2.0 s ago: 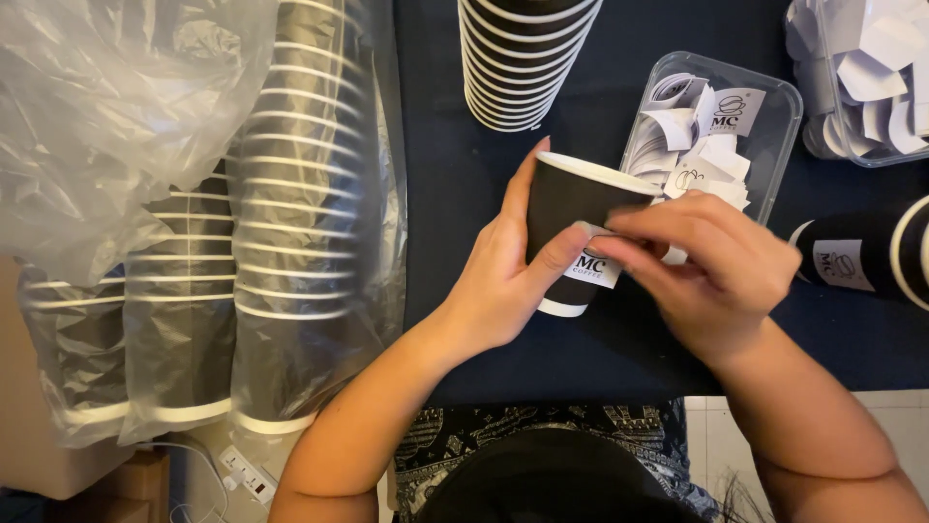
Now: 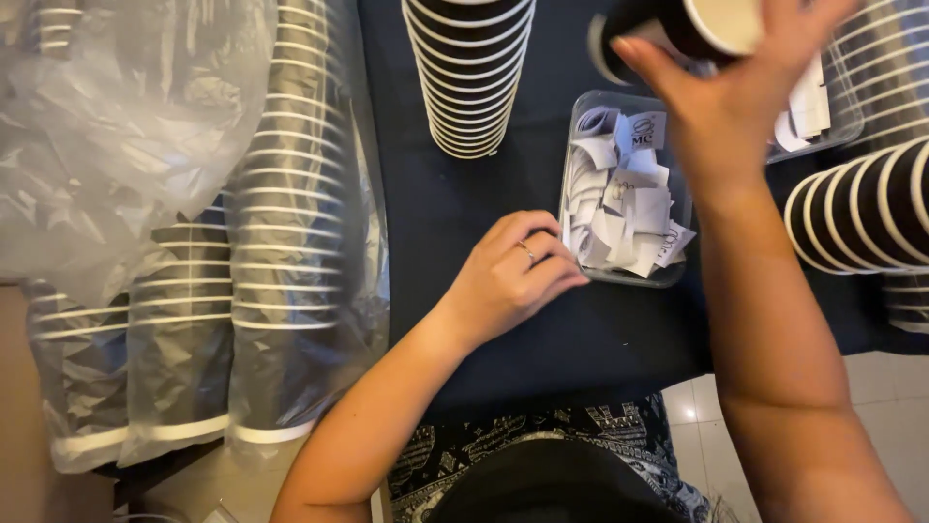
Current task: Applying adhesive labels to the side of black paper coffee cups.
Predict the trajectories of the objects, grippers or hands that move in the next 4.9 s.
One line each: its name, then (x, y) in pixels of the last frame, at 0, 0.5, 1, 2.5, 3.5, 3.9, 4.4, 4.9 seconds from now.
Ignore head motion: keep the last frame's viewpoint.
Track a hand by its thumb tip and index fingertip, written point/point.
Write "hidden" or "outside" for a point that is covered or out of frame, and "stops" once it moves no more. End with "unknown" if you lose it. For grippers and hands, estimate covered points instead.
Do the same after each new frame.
black paper coffee cup: (679, 29) (578, 52) (576, 61) stops
white MC Coffee label: (650, 39) (597, 77) (558, 104) stops
white MC Coffee label: hidden hidden hidden (508, 205) (511, 203) (515, 202) (530, 196) (508, 191)
left hand: (589, 269)/(562, 266) (586, 295)/(546, 288) (570, 278)/(563, 252) (529, 226)/(512, 186) (529, 223)/(515, 185) (534, 224)/(524, 187) (526, 211)/(523, 210) (468, 201)/(461, 209)
right hand: (621, 44)/outside (531, 85)/outside (729, 42)/(754, 29) (550, 223)/(545, 219) (555, 223)/(549, 219) (556, 222)/(553, 221) (556, 225)/(558, 225) (758, 81)/(749, 70)

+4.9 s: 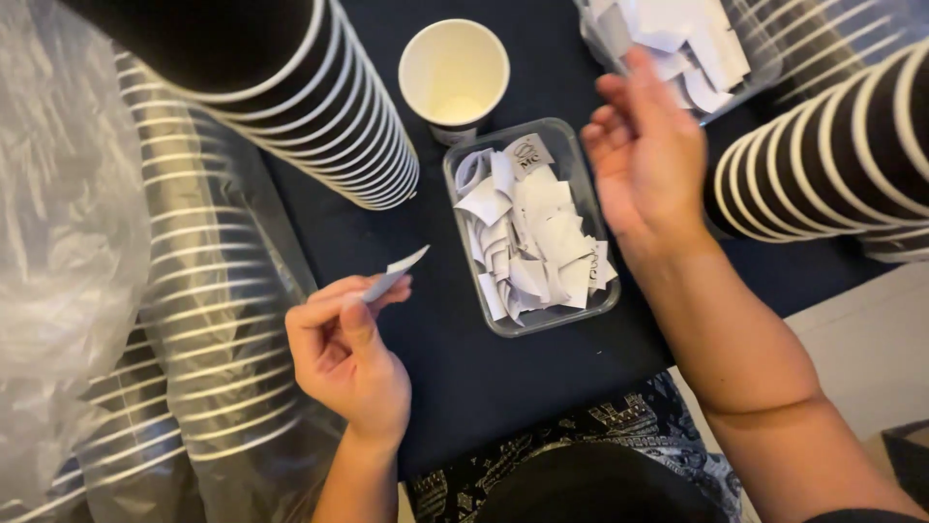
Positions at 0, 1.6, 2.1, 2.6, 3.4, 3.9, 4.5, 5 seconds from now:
black paper coffee cup: hidden (471, 123) (397, 284) (402, 255) (419, 273) (426, 281) (425, 276) (424, 285)
white MC Coffee label: (396, 273) hidden (516, 211) (537, 189) (465, 282) (444, 301) (447, 295) (414, 296)
left hand: (350, 304)/(353, 306) (280, 311)/(263, 233) (323, 303)/(392, 231) (388, 317)/(374, 233) (391, 290)/(373, 237) (373, 311)/(375, 239) (416, 303)/(363, 239) (373, 290)/(398, 253)
right hand: (636, 70)/(629, 55) (651, 300)/(522, 59) (535, 253)/(530, 196) (437, 328)/(498, 215) (462, 275)/(466, 268) (451, 304)/(465, 217) (450, 298)/(471, 217) (443, 301)/(484, 251)

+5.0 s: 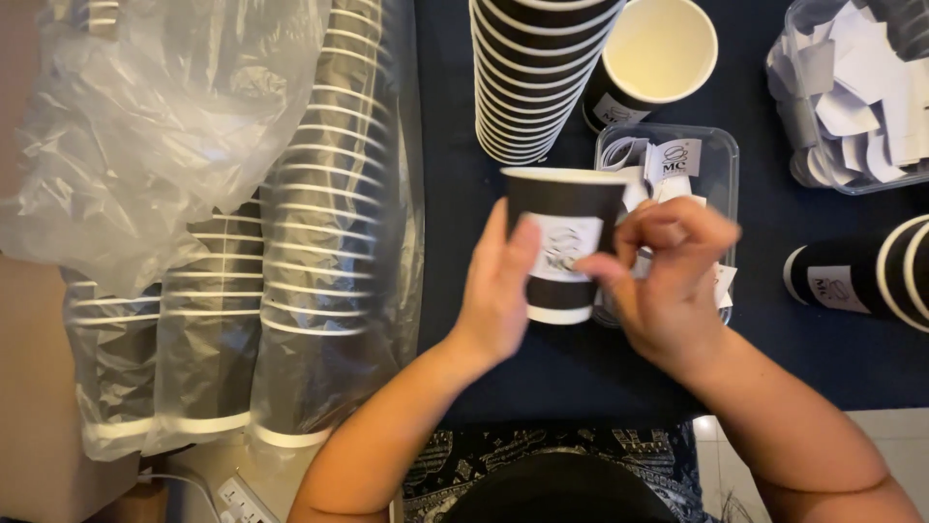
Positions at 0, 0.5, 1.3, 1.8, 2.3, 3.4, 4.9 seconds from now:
black paper coffee cup: (563, 243) (578, 233) (629, 207) (667, 50) stops
white MC Coffee label: (562, 247) (590, 268) hidden hidden hidden hidden hidden
white MC Coffee label: hidden hidden hidden hidden (671, 157) (585, 226) (558, 220)
white MC Coffee label: hidden hidden hidden hidden hidden (587, 261) (565, 274)
left hand: (534, 225)/(552, 202) (535, 249)/(524, 180) (495, 284)/(531, 162) (505, 243)/(525, 166) (526, 251)/(542, 187) (591, 247)/(594, 227) (589, 245)/(580, 220)
right hand: (588, 262)/(659, 226) (564, 290)/(629, 293) (582, 269)/(747, 164) (631, 79)/outside (679, 143)/(699, 126) (622, 213)/(621, 193) (603, 249)/(599, 243)

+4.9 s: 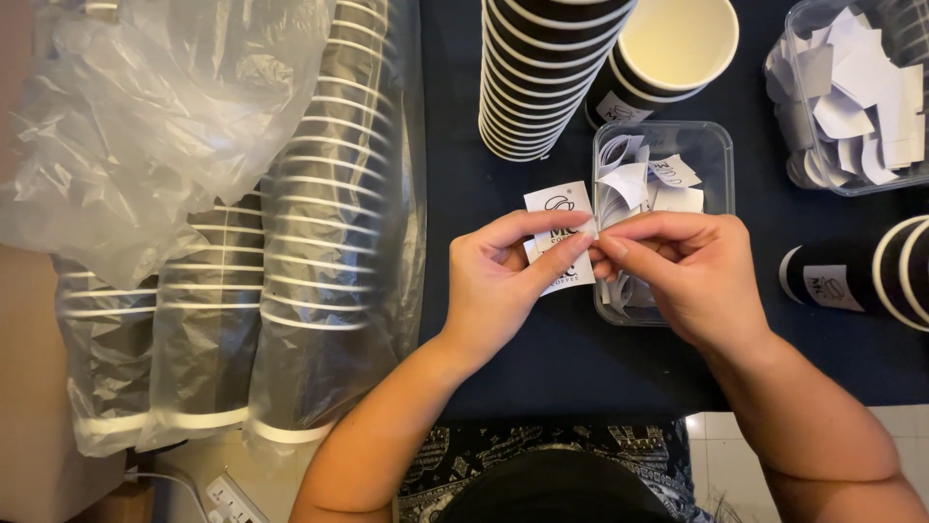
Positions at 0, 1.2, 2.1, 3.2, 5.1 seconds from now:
white MC Coffee label: (559, 216) (579, 223) (598, 185) (537, 198) hidden
white MC Coffee label: (565, 270) (562, 274) hidden (505, 283) (505, 283)
left hand: (591, 241)/(582, 216) (594, 247)/(594, 219) (537, 210)/(529, 200) (489, 201)/(506, 201) outside
right hand: (602, 246)/(598, 239) (595, 239)/(598, 238) (631, 210)/(630, 216) (885, 113)/(882, 121) unknown

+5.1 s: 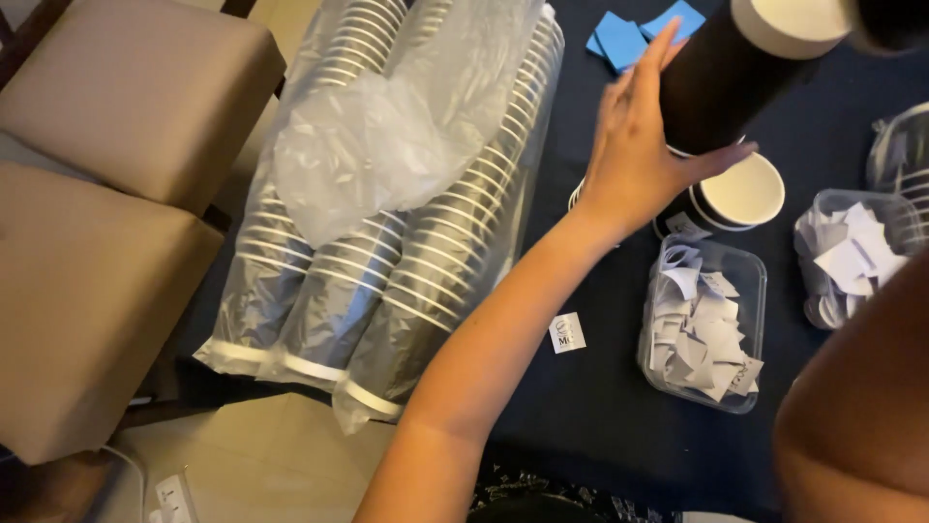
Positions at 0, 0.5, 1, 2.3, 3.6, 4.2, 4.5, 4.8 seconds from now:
black paper coffee cup: hidden (826, 209) (836, 215) (821, 250) (819, 262) (819, 263) (904, 291) outside
white MC Coffee label: hidden hidden hidden (822, 319) (815, 299) (806, 297) (854, 287) (892, 279)
left hand: (749, 161)/(672, 28) (763, 327)/(693, 114) (750, 358)/(746, 103) (822, 267)/(763, 202) (809, 257)/(761, 206) (807, 251)/(772, 208) (854, 319)/(800, 213) (839, 281)/(767, 158)

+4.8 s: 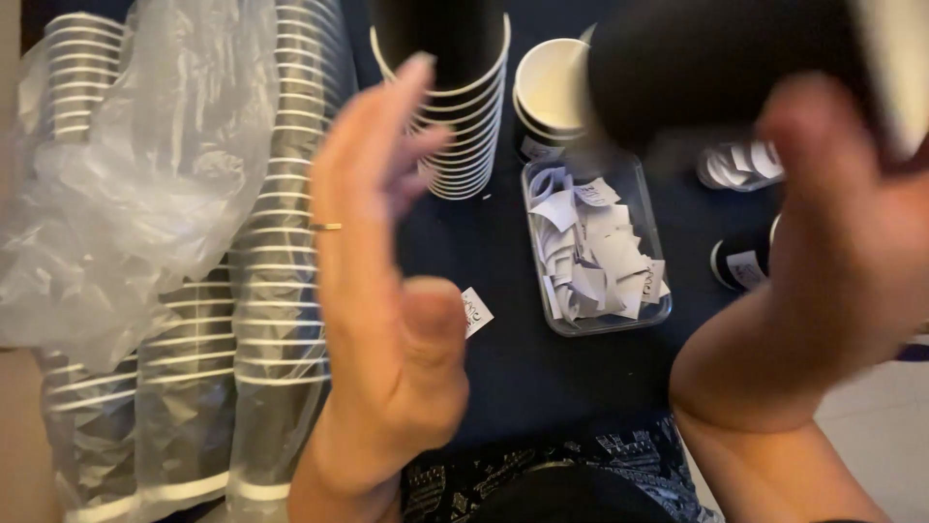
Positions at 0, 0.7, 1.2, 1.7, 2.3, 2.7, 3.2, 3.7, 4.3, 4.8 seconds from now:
black paper coffee cup: (748, 73) (548, 76) stops
white MC Coffee label: (473, 311) (495, 298) (516, 286) (542, 190) (515, 223) (510, 215) (509, 216) (514, 218) stops
left hand: (428, 304)/(414, 93) (471, 274)/(487, 268) (503, 272)/(509, 266) (516, 233)/(535, 239) (536, 254)/(511, 212) (528, 258)/(507, 204) (528, 259)/(506, 200) (531, 263)/(509, 204) (539, 270)/(508, 214) (538, 270)/(508, 213)
right hand: (782, 102)/(858, 14) (640, 132)/(704, 48) (600, 212)/(607, 179) (590, 207)/(605, 204) (613, 238)/(600, 226) (611, 240)/(597, 227) (614, 244)/(601, 224) (622, 242)/(611, 225) stops

